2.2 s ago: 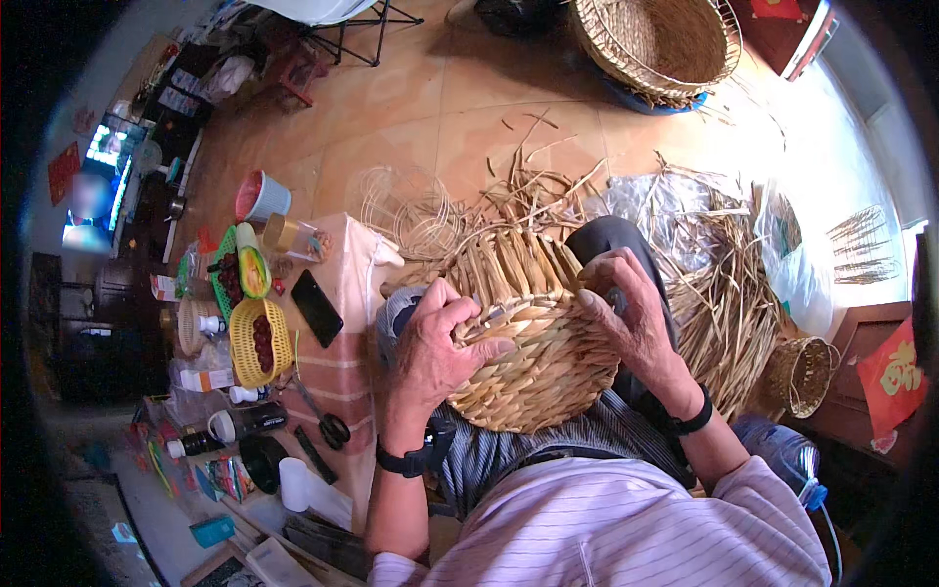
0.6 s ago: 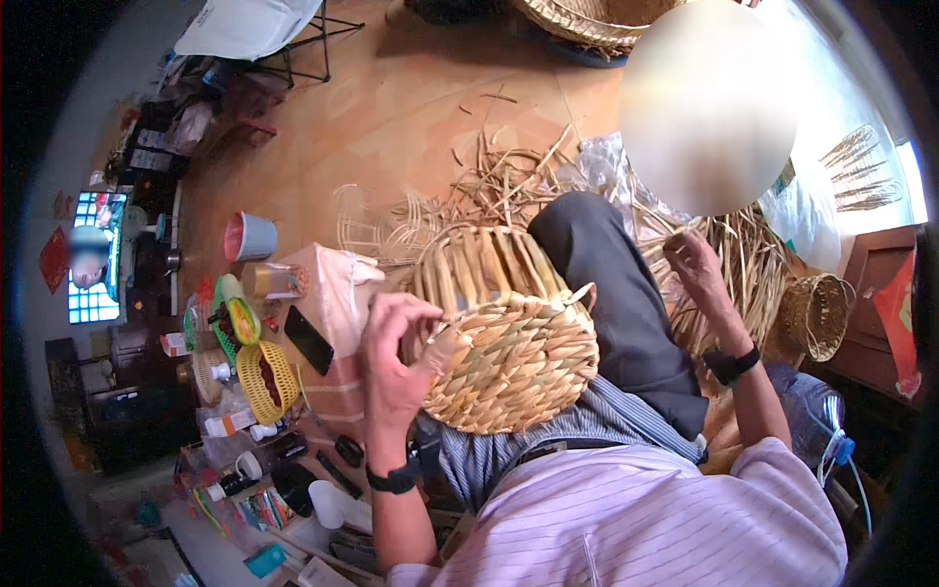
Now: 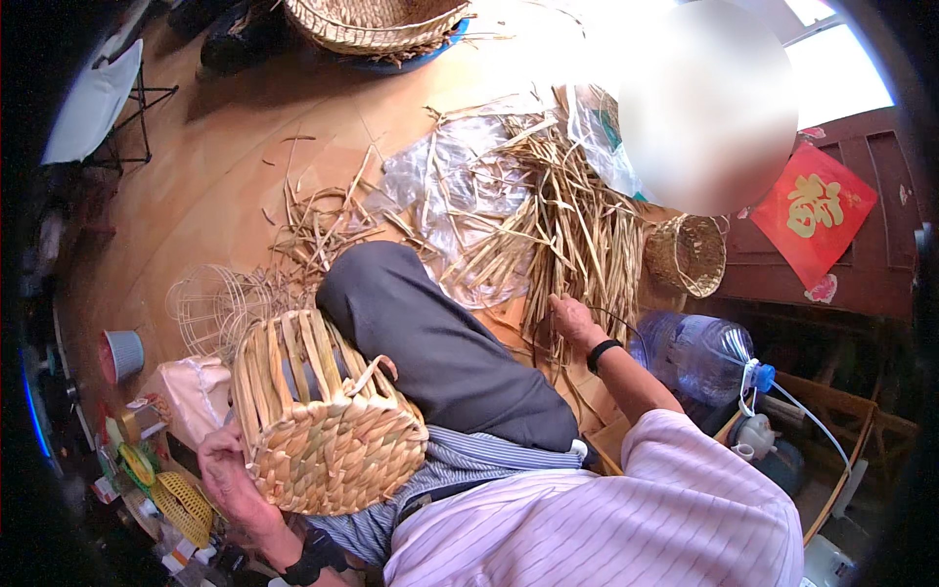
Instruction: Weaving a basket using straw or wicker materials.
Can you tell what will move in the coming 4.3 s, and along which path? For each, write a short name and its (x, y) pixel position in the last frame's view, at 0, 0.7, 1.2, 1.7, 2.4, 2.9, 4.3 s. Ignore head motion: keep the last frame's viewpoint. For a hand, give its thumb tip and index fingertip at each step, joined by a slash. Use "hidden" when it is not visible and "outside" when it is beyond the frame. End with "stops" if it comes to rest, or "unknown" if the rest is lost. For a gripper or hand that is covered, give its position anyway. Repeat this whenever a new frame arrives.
long flat straw strip: hidden hidden (498, 244) (396, 478) (402, 478) (392, 486) (385, 482)
left hand: (214, 462)/(230, 446) (222, 468)/(240, 458) (226, 480)/(239, 470) (379, 516)/(344, 478) (370, 498)/(359, 516) (338, 508)/(330, 522) (334, 519)/(322, 523)
right hand: (556, 314)/(552, 305) (565, 276)/(567, 274) (512, 248)/(515, 242) (430, 474)/(381, 468) (399, 495)/(376, 488) (390, 504)/(380, 490) (462, 363)/(446, 347)

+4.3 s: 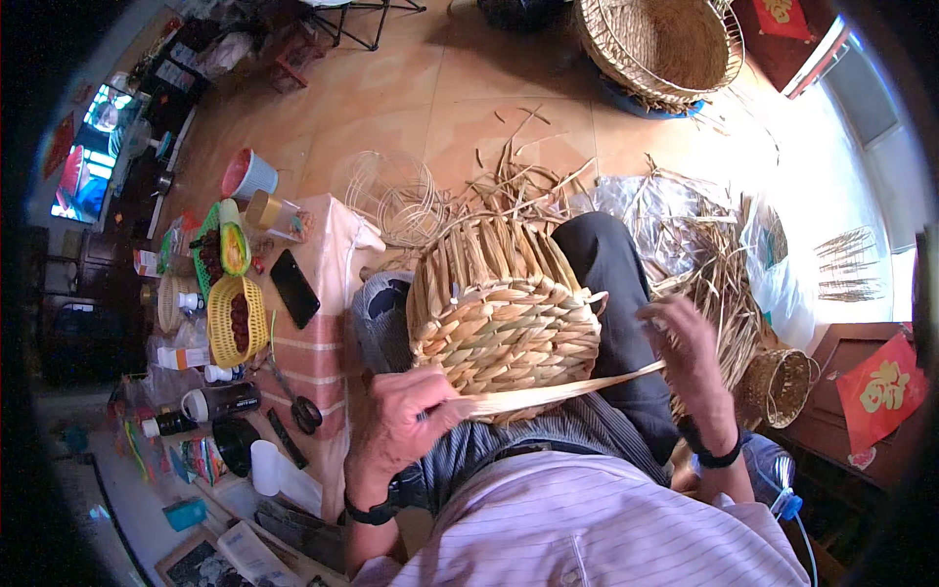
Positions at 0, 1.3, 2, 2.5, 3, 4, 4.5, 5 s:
long flat straw strip: (550, 393) (601, 354) (599, 350) (543, 361) (537, 370) (552, 370) (524, 448) (581, 439)
left hand: (470, 406)/(445, 406) (476, 304)/(465, 289) (484, 312)/(468, 294) (492, 311)/(468, 299) (495, 323)/(470, 310) (452, 331)/(441, 313) (513, 391)/(538, 362) (529, 420)/(536, 423)
right hand: (645, 340)/(644, 320) (577, 365)/(594, 344) (579, 363)/(598, 342) (541, 350)/(523, 298) (540, 358)/(527, 305) (554, 356)/(537, 312) (518, 464)/(504, 418) (740, 258)/(722, 266)

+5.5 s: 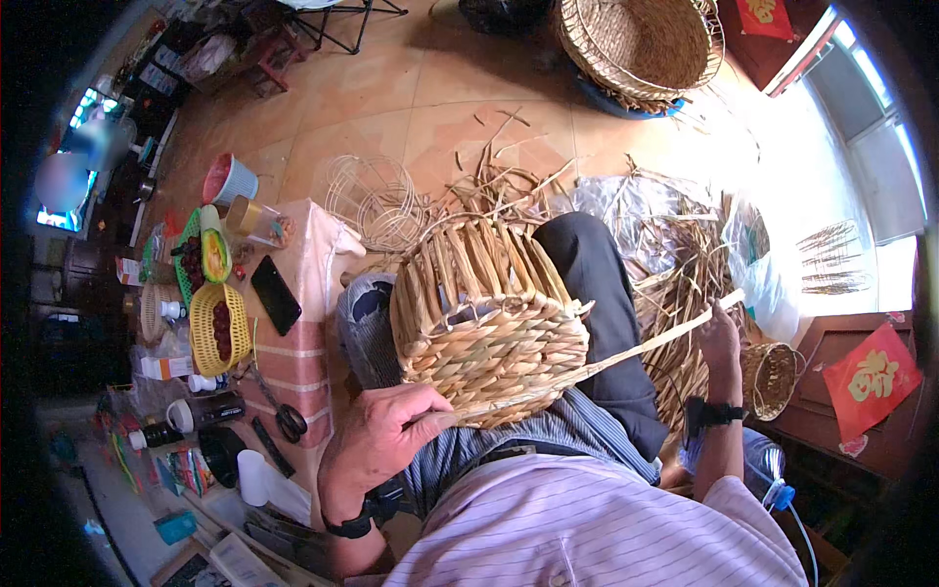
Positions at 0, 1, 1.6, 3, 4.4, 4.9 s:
long flat straw strip: (506, 404) (548, 406) (537, 403) hidden (569, 372) (545, 391)
left hand: (452, 420)/(439, 412) (445, 428)/(428, 421) (427, 373)/(423, 364) (504, 409)/(492, 400) (497, 423)/(471, 420) (492, 412)/(482, 410)
right hand: (720, 302)/(710, 300) (724, 323)/(719, 332) (712, 298)/(711, 284) (521, 410)/(522, 404) (640, 322)/(641, 314) (527, 405)/(528, 394)

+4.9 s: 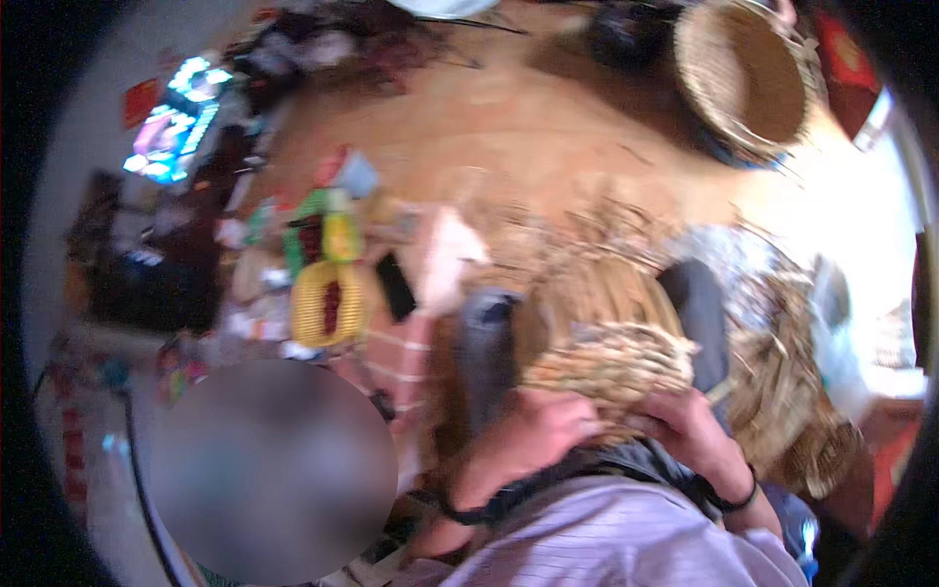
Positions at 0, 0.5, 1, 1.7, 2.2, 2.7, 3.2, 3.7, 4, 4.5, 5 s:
long flat straw strip: (646, 418) (638, 403) (673, 362) (650, 348) (650, 340) (676, 346) (660, 328) (672, 313) (671, 328) (655, 342) (657, 334)
left hand: (595, 430)/(585, 427) (609, 411)/(600, 400) (611, 340)/(624, 301) (603, 338)/(621, 298) (600, 339)/(618, 301) (601, 343)/(625, 313) (597, 321)/(613, 290) (537, 323)/(538, 308) (555, 357)/(558, 335) (595, 352)/(604, 311) (609, 341)/(620, 303)
right hand: (628, 429)/(630, 419) (625, 419)/(626, 400) (670, 374)/(687, 370) (640, 360)/(661, 358) (645, 353)/(663, 354) (676, 360)/(686, 350) (657, 341)/(666, 325) (670, 331)/(672, 327) (672, 339)/(675, 333) (658, 356)/(664, 345) (644, 363)/(658, 350)

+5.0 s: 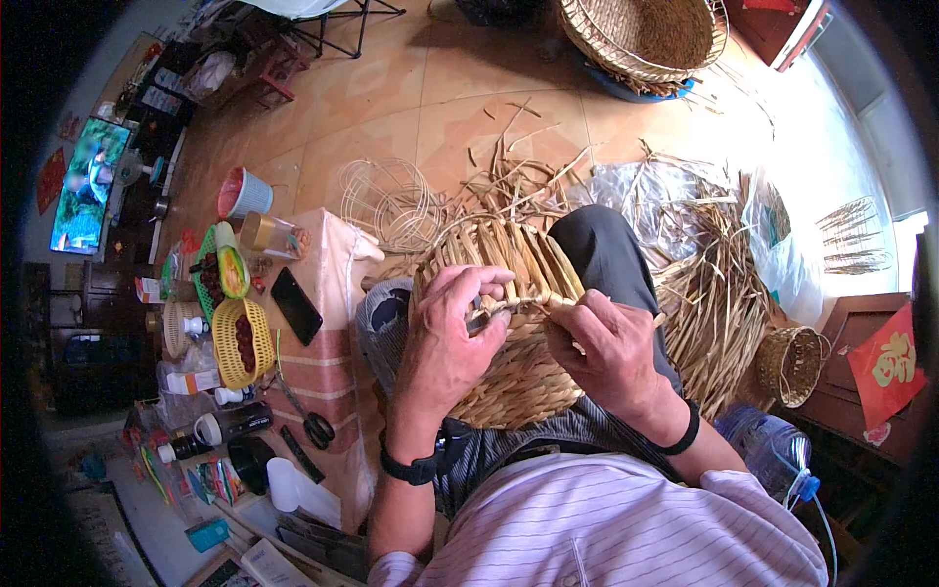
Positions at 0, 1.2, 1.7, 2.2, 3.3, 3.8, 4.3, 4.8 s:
partly woven straw basket: (500, 324) (502, 331) (495, 335) (494, 336) (487, 335) (500, 332) (498, 333) (485, 337)
long flat straw strip: (556, 301) (542, 297) (535, 296) (553, 305) (413, 354) (476, 330) (493, 327) (444, 358)
left hand: (502, 320)/(504, 277) (527, 310)/(522, 279) (522, 310)/(513, 295) (519, 327)/(518, 308) (275, 403)/(270, 410) (437, 356)/(417, 337) (453, 352)/(435, 383) (362, 390)/(361, 397)
right hand: (550, 335)/(560, 320) (561, 310)/(570, 301) (560, 300)/(572, 297) (580, 308)/(585, 298) (553, 298)/(565, 287) (589, 304)/(603, 298) (570, 302)/(586, 297) (540, 311)/(571, 300)

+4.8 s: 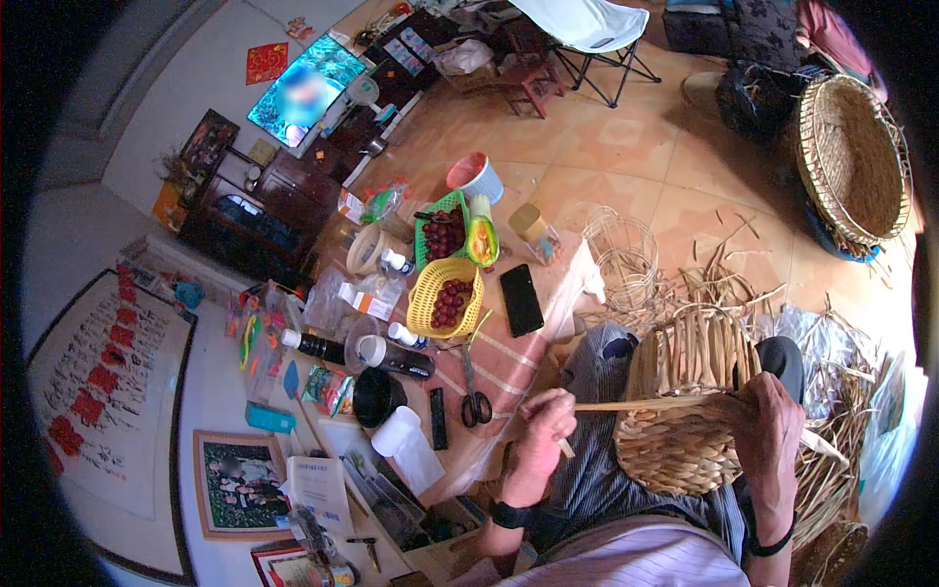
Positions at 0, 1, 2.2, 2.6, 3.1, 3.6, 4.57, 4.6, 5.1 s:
partly woven straw basket: (685, 402) (705, 399) (695, 402) (695, 400) (693, 402) stops
long flat straw strip: (651, 404) (687, 381) (700, 383) (700, 383) (689, 378) (684, 376) (671, 383) stops
left hand: (565, 397)/(561, 402) (640, 378)/(654, 337) (683, 375)/(660, 376) (679, 370)/(655, 370) (662, 366)/(629, 369) (647, 362)/(614, 367) (625, 374)/(588, 378) (623, 375)/(586, 381) (619, 374)/(580, 381)
right hand: (732, 400)/(756, 401) (749, 389)/(764, 383) (750, 417)/(746, 390) (749, 428)/(744, 401) (760, 419)/(750, 392) (746, 414)/(744, 390) (742, 402)/(745, 383) stops

